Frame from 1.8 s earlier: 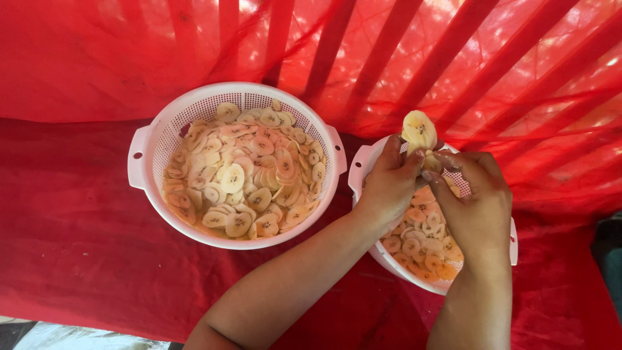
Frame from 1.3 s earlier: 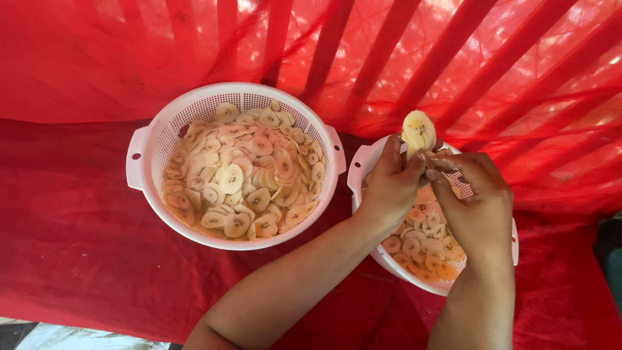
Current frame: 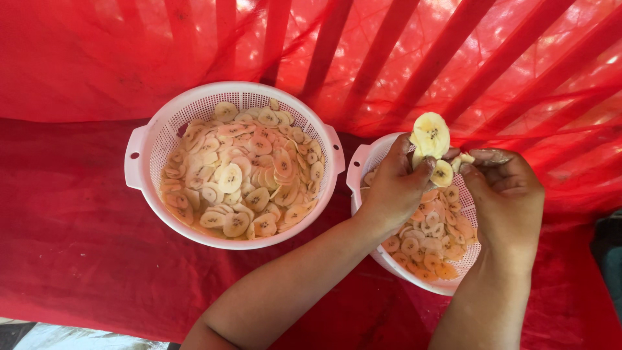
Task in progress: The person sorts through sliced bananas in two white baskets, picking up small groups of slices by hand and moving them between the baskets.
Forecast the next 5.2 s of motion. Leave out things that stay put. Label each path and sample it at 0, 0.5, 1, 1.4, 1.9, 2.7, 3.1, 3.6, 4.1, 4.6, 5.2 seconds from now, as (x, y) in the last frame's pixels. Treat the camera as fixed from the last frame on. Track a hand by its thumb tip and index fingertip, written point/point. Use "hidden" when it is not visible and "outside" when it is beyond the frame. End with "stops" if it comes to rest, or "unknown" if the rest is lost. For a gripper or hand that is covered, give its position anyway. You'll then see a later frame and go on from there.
bunch of banana slices: (431, 142) (427, 138) (430, 139) (430, 137) (468, 161) (458, 167) (455, 160) (416, 136) (435, 166) (416, 152) (429, 151)
left hand: (431, 161)/(435, 137) (429, 155)/(432, 139) (430, 161)/(437, 134) (424, 150)/(434, 137) (453, 186)/(465, 150) (450, 180)/(460, 162) (435, 157)/(449, 158) (399, 135)/(410, 133) (426, 155)/(436, 155) (405, 143)/(416, 140) (419, 149)/(429, 138)
right hand: (466, 167)/(475, 155) (492, 162)/(511, 147) (447, 173)/(452, 158) (482, 160)/(487, 150) (479, 157)/(488, 146) (478, 164)/(482, 150) (462, 168)/(477, 144) (495, 155)/(491, 142) (447, 167)/(454, 151) (496, 162)/(501, 151) (460, 179)/(475, 159)

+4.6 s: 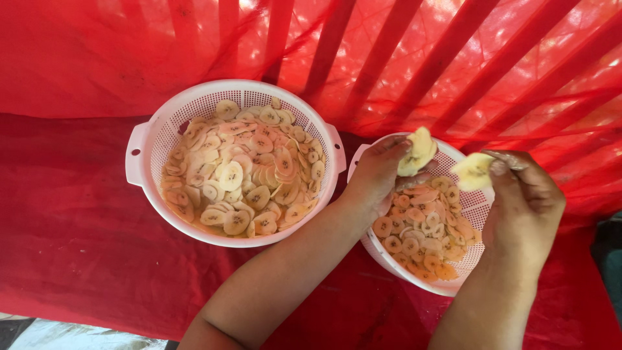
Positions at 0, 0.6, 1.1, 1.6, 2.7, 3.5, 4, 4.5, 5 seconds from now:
bunch of banana slices: (418, 152) (431, 150) (443, 169) (443, 165) (455, 174) hidden hidden hidden hidden
bunch of banana slices: hidden hidden hidden hidden hidden (310, 187) (446, 172) (435, 148) (461, 163)
left hand: (407, 142)/(418, 140) (421, 148)/(431, 137) (431, 163)/(445, 156) (441, 161)/(450, 152) (426, 166)/(439, 146) (302, 196)/(295, 185) (428, 162)/(438, 157) (423, 146)/(428, 135) (448, 176)/(455, 161)
right hand: (499, 162)/(504, 151) (463, 179)/(478, 159) (463, 169)/(470, 157) (465, 168)/(471, 152) (474, 168)/(476, 154) (510, 156)/(516, 153) (465, 172)/(470, 156) (472, 167)/(481, 155) (471, 161)/(475, 149)

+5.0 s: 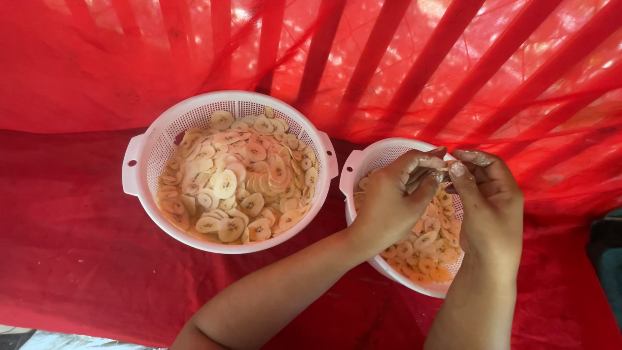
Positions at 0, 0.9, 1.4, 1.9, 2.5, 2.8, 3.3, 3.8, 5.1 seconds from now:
bunch of banana slices: hidden hidden hidden hidden (293, 120) (389, 154) (405, 161) (420, 176) (427, 172)
left hand: (435, 179)/(441, 165) (428, 166)/(431, 157) (327, 174)/(341, 155) (262, 194)/(284, 173) (280, 121)/(289, 110) (375, 127)/(395, 134) (393, 137)/(416, 144) (417, 169)/(437, 162) (433, 173)/(440, 160)
right hand: (458, 165)/(461, 153) (467, 169)/(470, 152) (477, 163)/(474, 157) (474, 162)/(475, 155) (467, 162)/(467, 153) (449, 168)/(451, 150) (493, 160)/(487, 152) (438, 175)/(445, 156) (455, 172)/(455, 158)

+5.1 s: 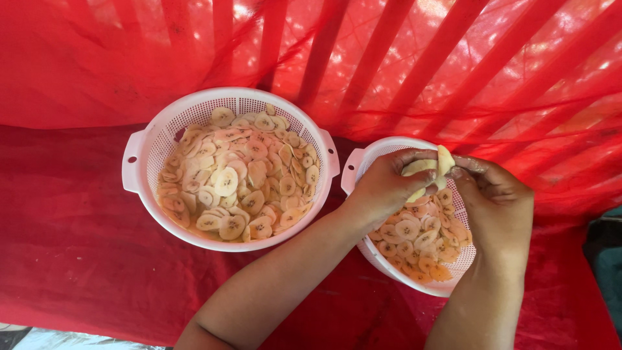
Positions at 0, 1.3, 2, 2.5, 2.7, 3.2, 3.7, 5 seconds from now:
bunch of banana slices: (430, 172) (422, 173) (415, 154) (425, 161) (427, 161) (428, 158) (414, 145) (414, 143)
left hand: (435, 173)/(442, 160) (417, 157)/(431, 159) (404, 160)/(401, 122) (413, 167)/(417, 131) (413, 163)/(415, 134) (424, 168)/(413, 124) (419, 157)/(397, 110) (393, 137)/(401, 119)
right hand: (457, 172)/(457, 158) (466, 170)/(472, 153) (450, 175)/(456, 154) (427, 186)/(439, 168) (434, 177)/(447, 173) (450, 171)/(458, 167) (481, 161)/(489, 151) (470, 171)/(478, 163)

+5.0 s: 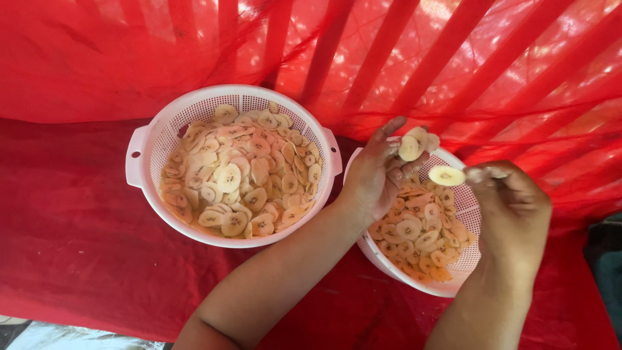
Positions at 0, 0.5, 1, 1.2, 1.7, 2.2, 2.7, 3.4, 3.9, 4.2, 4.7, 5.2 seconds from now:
bunch of banana slices: (416, 144) (435, 165) (424, 146) (434, 158) (421, 144) (446, 175) hidden hidden hidden hidden hidden hidden
bunch of banana slices: hidden hidden hidden hidden hidden hidden hidden (231, 183) (243, 190) (275, 154) (393, 156) (421, 155)
left hand: (395, 138)/(403, 120) (423, 162)/(433, 140) (411, 148)/(415, 126) (424, 155)/(434, 146) (416, 145)/(424, 134) (437, 166)/(447, 149) (293, 135)/(301, 120) (221, 204)/(237, 170) (240, 206)/(255, 180) (271, 169)/(280, 142) (397, 159)/(399, 124) (427, 149)/(417, 126)
right hand: (472, 172)/(479, 165) (433, 177)/(445, 166) (483, 174)/(486, 162) (469, 173)/(472, 159) (487, 164)/(483, 155) (466, 171)/(470, 161) (470, 166)/(473, 156) (467, 167)/(469, 157) (465, 167)/(467, 157) (442, 175)/(444, 163) (422, 178)/(428, 148) (517, 167)/(519, 162)

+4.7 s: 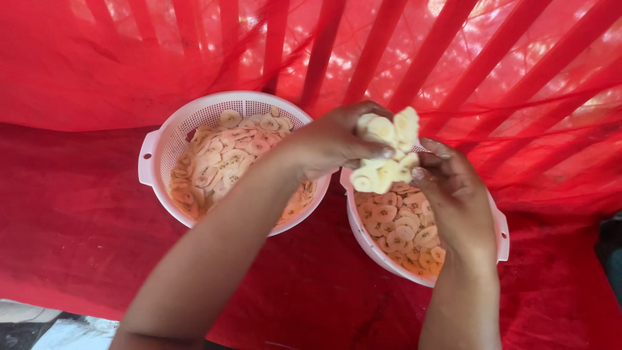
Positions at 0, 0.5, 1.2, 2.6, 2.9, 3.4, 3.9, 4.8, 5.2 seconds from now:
bunch of banana slices: (387, 151) (417, 150) (432, 195) (415, 145) (420, 144) (420, 149) (429, 161) (427, 157) (418, 148)
left hand: (390, 153)/(393, 121) (421, 144)/(413, 123) (436, 190)/(443, 169) (410, 154)/(397, 110) (414, 156)/(402, 116) (409, 152)/(402, 118) (428, 162)/(420, 128) (427, 166)/(419, 130) (410, 150)/(399, 119)
right hand: (417, 173)/(422, 144) (510, 160)/(511, 155) (485, 168)/(490, 154) (436, 179)/(445, 164) (430, 183)/(445, 177) (462, 175)/(469, 162) (444, 170)/(444, 156) (435, 176)/(441, 151) (455, 176)/(460, 157)

